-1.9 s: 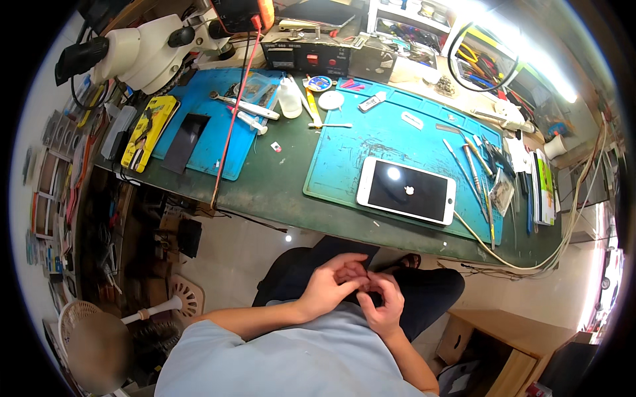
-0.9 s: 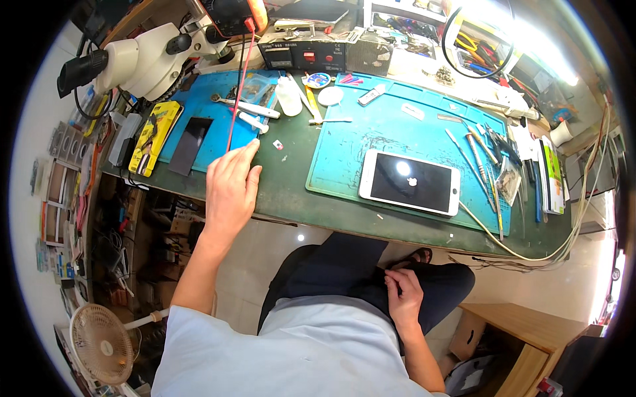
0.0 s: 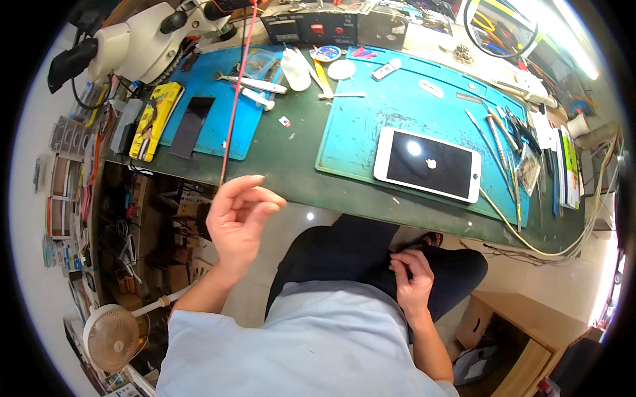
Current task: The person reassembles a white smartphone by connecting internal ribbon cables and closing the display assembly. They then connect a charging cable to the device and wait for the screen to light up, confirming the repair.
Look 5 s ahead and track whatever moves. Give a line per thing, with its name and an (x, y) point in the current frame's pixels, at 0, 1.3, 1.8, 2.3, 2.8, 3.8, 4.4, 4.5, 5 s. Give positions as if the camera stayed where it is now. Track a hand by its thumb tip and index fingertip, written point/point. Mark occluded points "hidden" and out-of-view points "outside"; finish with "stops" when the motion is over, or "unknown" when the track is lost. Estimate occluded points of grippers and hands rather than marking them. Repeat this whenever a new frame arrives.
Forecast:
left hand: (275, 206)/(259, 178) (355, 249)/(366, 222) (277, 157)/(270, 128) (273, 176)/(265, 143) (347, 229)/(364, 231) (371, 287)/(392, 285) (374, 286)/(385, 284) (373, 286)/(384, 283) (373, 289)/(389, 286)
right hand: (392, 262)/(394, 256) (365, 263)/(359, 257) (469, 215)/(465, 211) (471, 221)/(470, 222) (465, 221)/(470, 216) (451, 277)/(453, 260) stops

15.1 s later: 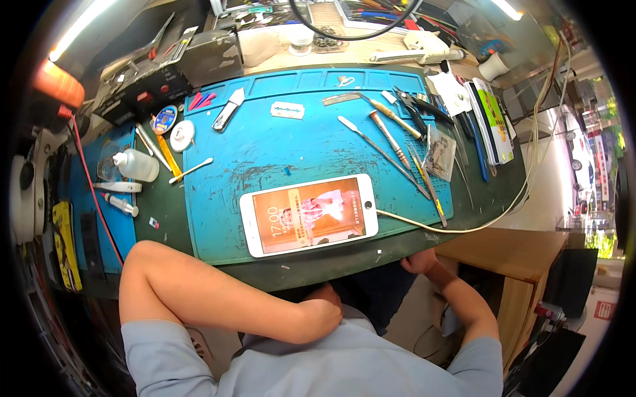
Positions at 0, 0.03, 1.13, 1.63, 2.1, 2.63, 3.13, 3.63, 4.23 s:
white smartphone: (309, 214) (309, 214) (313, 213) (340, 197) (329, 203) (330, 209) (321, 213) (325, 214) (327, 215)
left hand: (316, 316)/(325, 303) (315, 316)/(324, 304) (332, 300)/(336, 294) (320, 298)/(327, 262) (247, 216)/(339, 161) (254, 202)/(347, 171) (244, 204)/(335, 170) (245, 204)/(347, 181) (252, 200)/(351, 179)
right hand: (401, 257)/(397, 242) (401, 257)/(395, 244) (350, 240)/(309, 177) (358, 244)/(396, 157) (337, 258)/(397, 181) (336, 281)/(402, 204) (342, 289)/(385, 229) (342, 289)/(384, 234) (340, 293)/(378, 239)

